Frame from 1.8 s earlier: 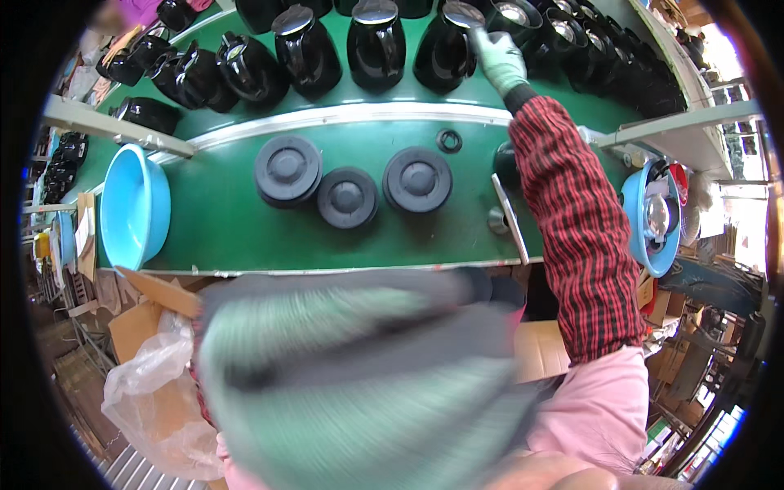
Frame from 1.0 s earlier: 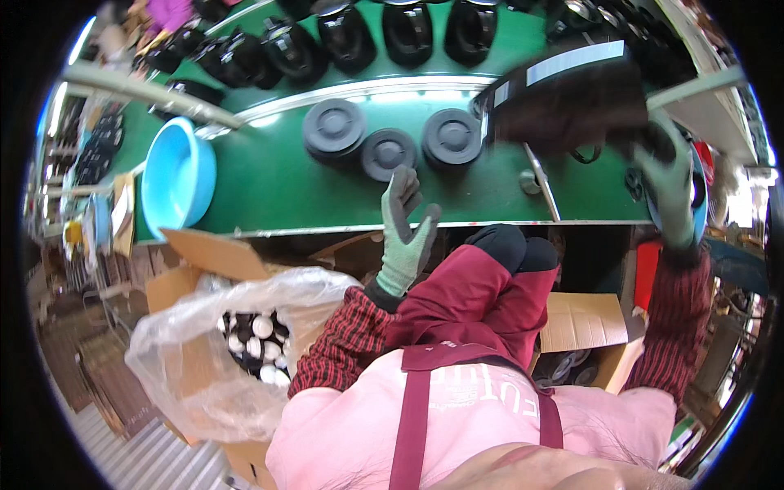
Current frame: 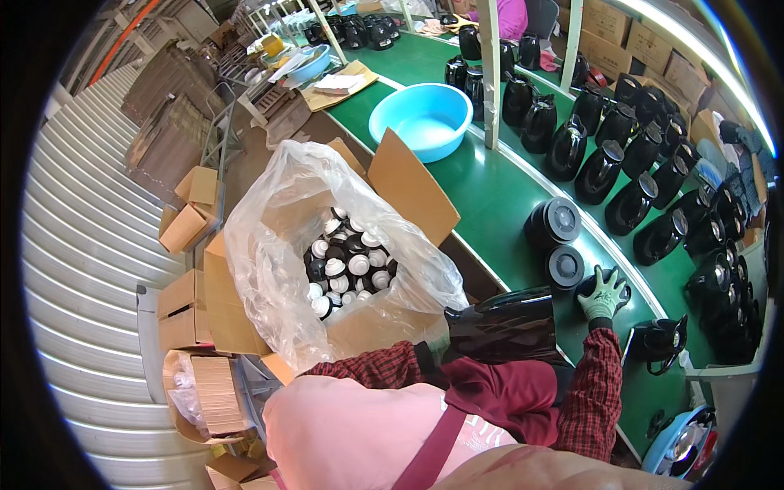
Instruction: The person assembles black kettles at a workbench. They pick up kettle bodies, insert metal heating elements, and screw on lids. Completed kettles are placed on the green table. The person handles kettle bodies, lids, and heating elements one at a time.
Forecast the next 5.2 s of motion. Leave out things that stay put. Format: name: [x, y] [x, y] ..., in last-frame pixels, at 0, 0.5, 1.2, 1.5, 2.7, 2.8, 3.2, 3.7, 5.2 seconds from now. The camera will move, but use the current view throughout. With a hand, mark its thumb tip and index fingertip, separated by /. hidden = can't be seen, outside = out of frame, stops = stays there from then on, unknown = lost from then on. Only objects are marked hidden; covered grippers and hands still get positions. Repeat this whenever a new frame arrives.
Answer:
black kettle body: [502, 328] [501, 313] [512, 340] [519, 348] [537, 366] [534, 376] [531, 389] [509, 403] [533, 420]
round black base cap: [603, 289] [599, 312] [579, 397] [578, 403] [579, 414] [568, 415] [561, 427] hidden [553, 417]
left hand: [486, 367]/[502, 345] [479, 344]/[493, 319] [470, 324]/[492, 311] [470, 332]/[493, 315] [513, 344]/[531, 329] [527, 358]/[548, 334] [520, 372]/[548, 356] [523, 388]/[556, 387] [512, 429]/[558, 413]
right hand: [579, 299]/[600, 265] [581, 312]/[605, 281] [549, 408]/[598, 376] [568, 413]/[602, 383] [580, 415]/[604, 388] [584, 404]/[601, 381] [584, 413]/[585, 386] [538, 417]/[546, 395] [596, 391]/[610, 385]

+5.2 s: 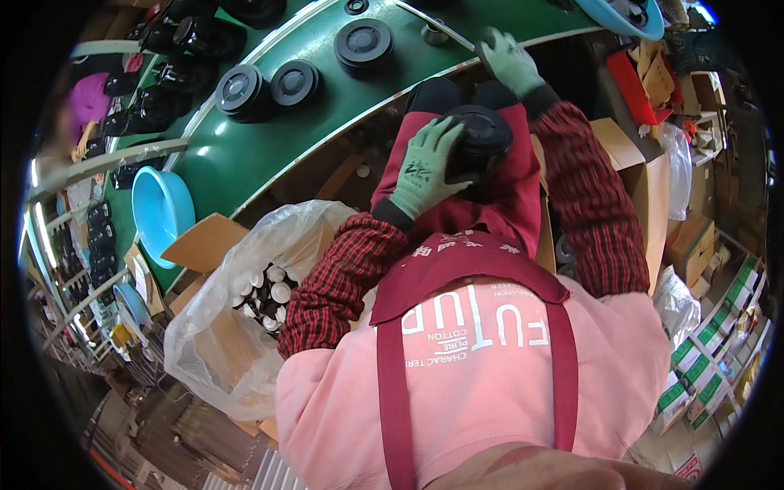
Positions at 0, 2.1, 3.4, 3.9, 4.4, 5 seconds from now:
black kettle body: [472, 153] [452, 175] [371, 166] [362, 121] [355, 125] [337, 113]
round black base cap: [478, 129] [451, 163] hidden hidden hidden hidden
metal T-handle wrench: [436, 27] [440, 136] [425, 19] stops
left hand: [472, 183]/[467, 126] [427, 143]/[429, 120] [300, 239]/[308, 229] [289, 276]/[270, 279] [337, 126]/[288, 82] [328, 132]/[308, 80]
right hand: [476, 61]/[477, 42] [444, 116]/[449, 108] [432, 162]/[416, 133] [391, 137]/[394, 118] [371, 140]/[376, 109] [355, 144]/[361, 115]

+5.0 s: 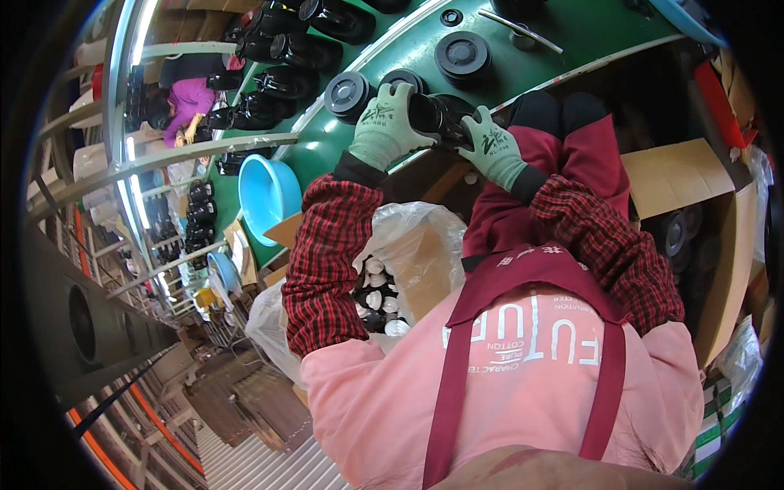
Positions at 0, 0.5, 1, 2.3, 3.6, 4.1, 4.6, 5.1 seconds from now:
black kettle body: [441, 122] [441, 122] [438, 123] outside outside stops
black kettle body: hidden hidden hidden outside [511, 74] [534, 205] [494, 186] [458, 177]
black and white kettle lid: [420, 113] [423, 110] [425, 114] outside outside stops
left hand: [432, 140]/[411, 90] [436, 133]/[405, 92] [427, 144]/[419, 86] [422, 108]/[403, 72] [485, 147]/[457, 115] [489, 223]/[487, 183] [458, 206]/[463, 186] [463, 199]/[465, 180]
right hand: [459, 152]/[464, 125] [453, 151]/[460, 125] [454, 153]/[459, 123] outside [522, 38]/[534, 17] [555, 131]/[547, 143] [533, 171]/[519, 140] [489, 100]/[481, 87]

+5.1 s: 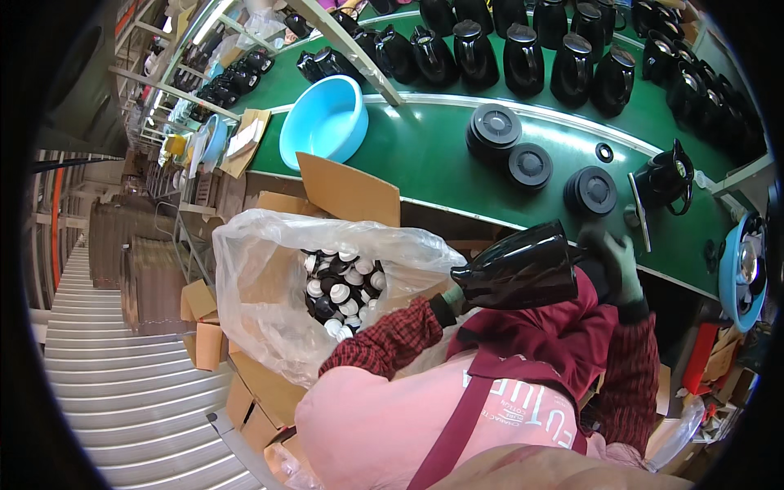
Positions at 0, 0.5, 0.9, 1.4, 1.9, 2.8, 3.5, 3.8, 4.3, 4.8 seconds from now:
black kettle body: [517, 269] [515, 267] [525, 273] [540, 298] [541, 307] [548, 307] [613, 327] [612, 346] [616, 344] [592, 333]
round black base cap: [594, 191] [586, 192] [595, 272] [604, 314] [618, 318] [622, 330] hidden hidden hidden [606, 315]
left hand: [501, 286]/[513, 272] [496, 286]/[507, 270] [501, 279]/[513, 260] [504, 277]/[517, 249] [513, 280]/[525, 266] [504, 275]/[516, 263] [582, 378]/[615, 327] [588, 383]/[602, 354] [544, 378]/[567, 353] [564, 345]/[589, 311]
right hand: [590, 243]/[589, 227] [564, 195]/[586, 156] [571, 295]/[605, 234] [603, 297]/[603, 259] [625, 310]/[604, 279] [617, 326]/[624, 282] [605, 326]/[614, 300] [624, 335]/[615, 301] [654, 338]/[651, 310] [634, 230]/[650, 223]

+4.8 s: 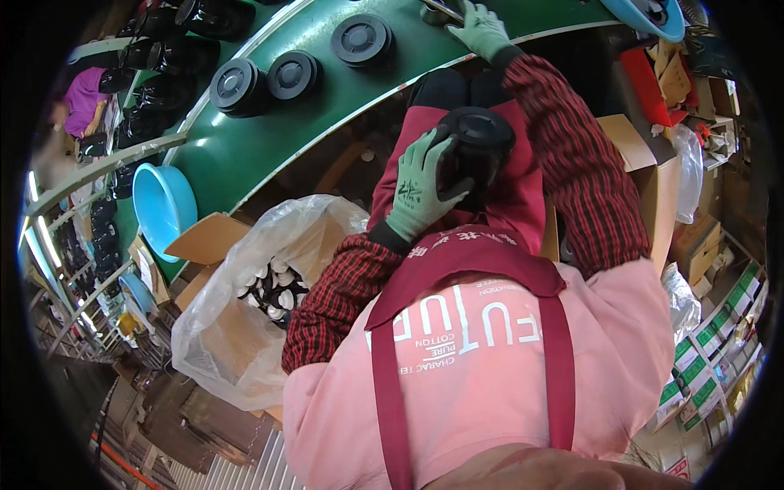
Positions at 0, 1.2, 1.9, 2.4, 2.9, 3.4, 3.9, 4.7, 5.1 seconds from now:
black kettle body: [472, 159] [487, 171] [487, 171] [487, 171] [487, 171] [487, 171] [487, 171] [426, 128] [379, 142]
round black base cap: [478, 127] [489, 147] [489, 147] [489, 147] [489, 147] [489, 147] [489, 147] hidden hidden
metal T-handle wrench: [439, 11] [491, 102] [494, 127] [457, 119] [417, 134] [426, 132] [435, 130] [445, 16] [445, 16]
left hand: [468, 184]/[457, 138] [481, 123]/[464, 111] [490, 69]/[501, 45] [424, 108]/[405, 79] [408, 146]/[433, 137] [383, 161]/[392, 155] [416, 134]/[433, 110] [395, 149]/[365, 123] [295, 223]/[292, 221]
right hand: [458, 21]/[471, 2] [503, 87]/[479, 69] [544, 143]/[511, 147] [420, 97]/[403, 86] [382, 114]/[366, 103] [369, 123]/[356, 116] [440, 117]/[449, 112] [479, 92]/[463, 63] [446, 131]/[439, 104]

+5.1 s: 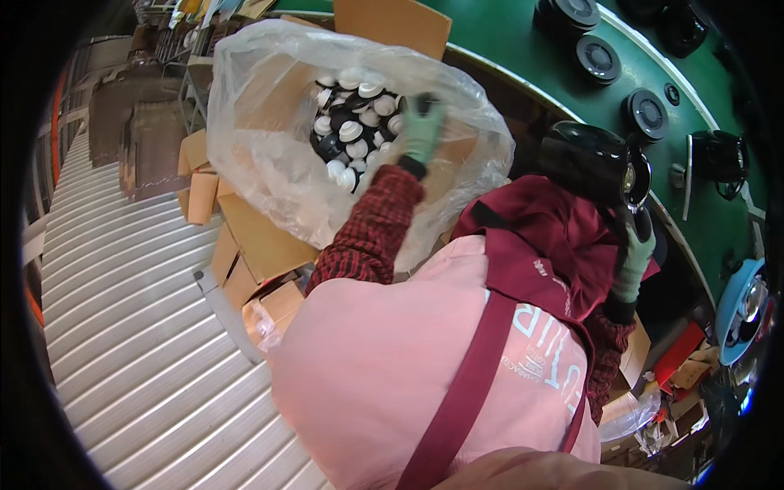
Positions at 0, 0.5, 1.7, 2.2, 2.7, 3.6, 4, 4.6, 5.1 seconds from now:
black kettle body: [593, 165] [618, 126] [602, 109] [608, 123] [608, 123] [603, 115] [604, 108] stops
black and white kettle lid: hidden hidden [618, 42] [619, 73] [606, 70] [610, 97] [611, 90] stops
left hand: [446, 106]/[442, 102] [403, 120]/[399, 112] [612, 66]/[629, 25] [624, 80]/[611, 53] [598, 61]/[595, 54] [599, 120]/[623, 87] [587, 106]/[636, 82] [591, 102]/[621, 76] [602, 91]/[637, 63]
right hand: [620, 217]/[630, 200] [602, 154]/[621, 150] [582, 131]/[605, 127] [609, 129]/[642, 115] [609, 127]/[606, 107] [580, 133]/[616, 126] [580, 129]/[617, 122] [571, 122]/[611, 117] [578, 123]/[616, 118]

